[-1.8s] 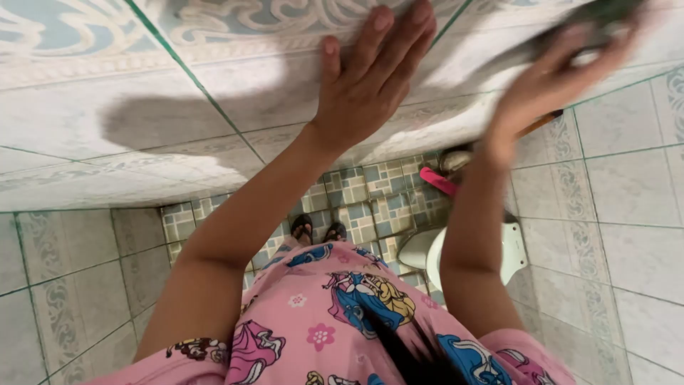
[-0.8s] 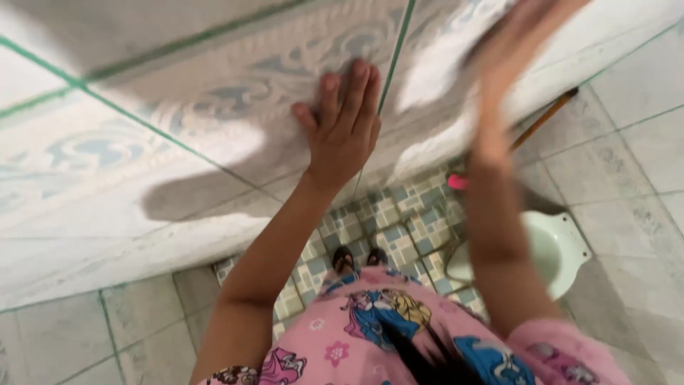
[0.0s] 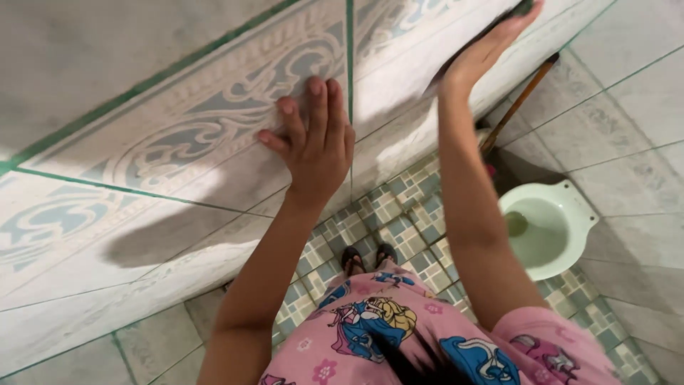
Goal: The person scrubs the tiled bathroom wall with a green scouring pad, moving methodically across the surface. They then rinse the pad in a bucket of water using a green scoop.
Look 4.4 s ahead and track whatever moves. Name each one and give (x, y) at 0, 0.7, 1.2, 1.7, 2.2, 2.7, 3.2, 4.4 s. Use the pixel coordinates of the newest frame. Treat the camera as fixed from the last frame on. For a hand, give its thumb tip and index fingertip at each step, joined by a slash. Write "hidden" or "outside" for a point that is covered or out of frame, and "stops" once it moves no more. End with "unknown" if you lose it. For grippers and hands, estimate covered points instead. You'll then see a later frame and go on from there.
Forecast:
green scouring pad: (500, 26) (427, 55) outside outside (497, 14) (515, 30) (529, 31) (506, 59)
left hand: (335, 118)/(331, 82) (369, 109)/(353, 78) (498, 37)/outside outside outside outside outside (537, 33)/(562, 0)
right hand: (488, 4)/outside (423, 65)/(462, 25) outside outside outside (561, 3)/outside (561, 12)/(563, 5) (537, 41)/(534, 41)

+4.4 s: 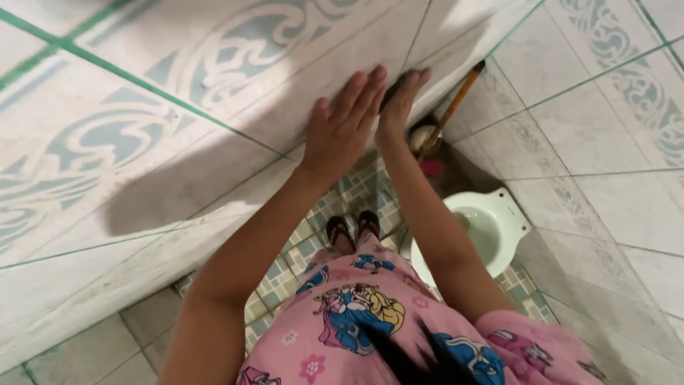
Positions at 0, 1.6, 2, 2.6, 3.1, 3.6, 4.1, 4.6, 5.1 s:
green scouring pad: (399, 84) (460, 36) (489, 26) outside outside outside outside outside (426, 45)
left hand: (363, 104)/(378, 74) (394, 109)/(412, 75) (461, 63)/(487, 27) (466, 54)/(492, 19) (467, 55)/(487, 25) (462, 63)/(485, 30) (451, 75)/(473, 45) (415, 112)/(431, 81) (307, 177)/(313, 151)
right hand: (425, 70)/(433, 61) (470, 21)/(472, 7) (512, 13)/(478, 10) outside outside unknown

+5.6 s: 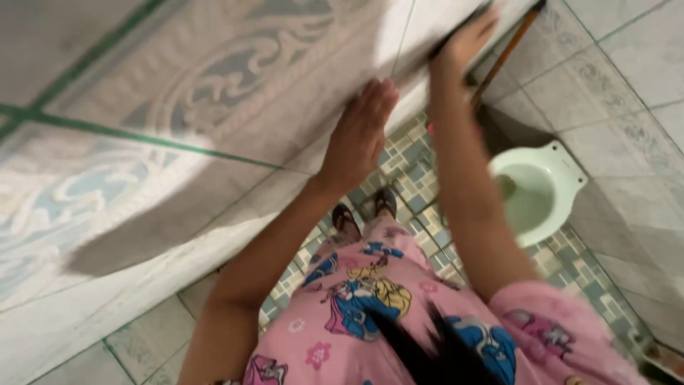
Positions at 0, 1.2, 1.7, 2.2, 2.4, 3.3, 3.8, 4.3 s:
green scouring pad: (457, 32) (422, 77) (332, 138) (329, 147) (322, 153) (365, 116) (391, 93) (302, 154)
left hand: (377, 129)/(395, 94) (328, 173)/(341, 146) (247, 234)/(247, 207) (252, 231)/(251, 202) (255, 229)/(252, 202) (271, 221)/(265, 191) (263, 221)/(245, 192) (239, 233)/(214, 213)
right hand: (482, 28)/(483, 14) (450, 57)/(430, 44) (341, 141)/(349, 119) (334, 148)/(349, 130) (318, 151)/(343, 133) (307, 160)/(335, 141) (387, 100)/(407, 77) (293, 165)/(320, 141)

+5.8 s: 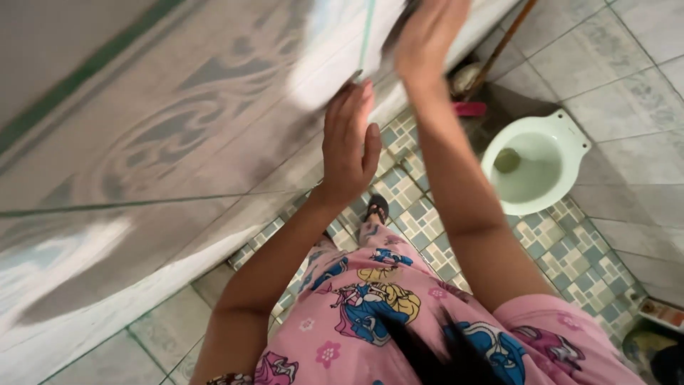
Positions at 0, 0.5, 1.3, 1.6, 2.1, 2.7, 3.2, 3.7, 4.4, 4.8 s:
green scouring pad: (403, 21) (440, 26) (683, 37) outside outside outside outside outside outside outside
left hand: (373, 124)/(370, 93) (442, 91)/(432, 49) outside outside outside outside outside outside outside outside
right hand: (434, 18)/outside (437, 31)/(461, 4) (676, 41)/outside outside outside outside outside outside outside outside

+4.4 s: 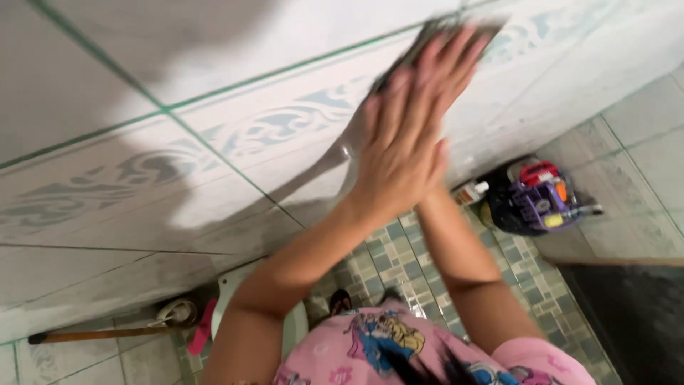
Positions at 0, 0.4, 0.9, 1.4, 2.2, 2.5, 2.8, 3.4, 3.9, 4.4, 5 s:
green scouring pad: (436, 51) (529, 18) outside outside outside outside outside outside outside outside (637, 2)
left hand: (440, 113)/(456, 78) (547, 99)/(547, 48) (652, 57)/(652, 8) (679, 45)/outside outside outside outside outside (673, 8)/outside outside (609, 46)/outside
right hand: (407, 107)/(455, 64) (476, 73)/(539, 20) (639, 21)/outside (630, 14)/outside outside outside outside outside outside outside (596, 69)/(633, 30)

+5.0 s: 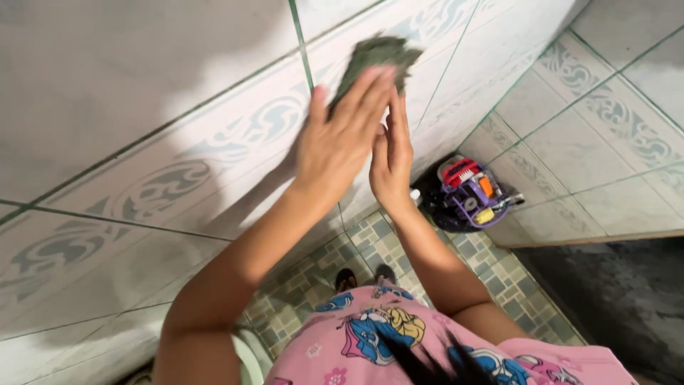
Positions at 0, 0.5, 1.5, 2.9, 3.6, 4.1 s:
green scouring pad: (374, 66) (401, 32) (458, 27) (465, 47) (451, 66) (462, 67)
left hand: (374, 106)/(391, 58) (394, 108)/(405, 68) (406, 99)/(416, 53) (417, 102)/(423, 56) (421, 106)/(433, 61) (432, 122)/(437, 74)
right hand: (378, 125)/(392, 86) (378, 94)/(408, 52) (448, 57)/(469, 25) (430, 77)/(458, 46) (428, 94)/(453, 69) (438, 85)/(458, 65)

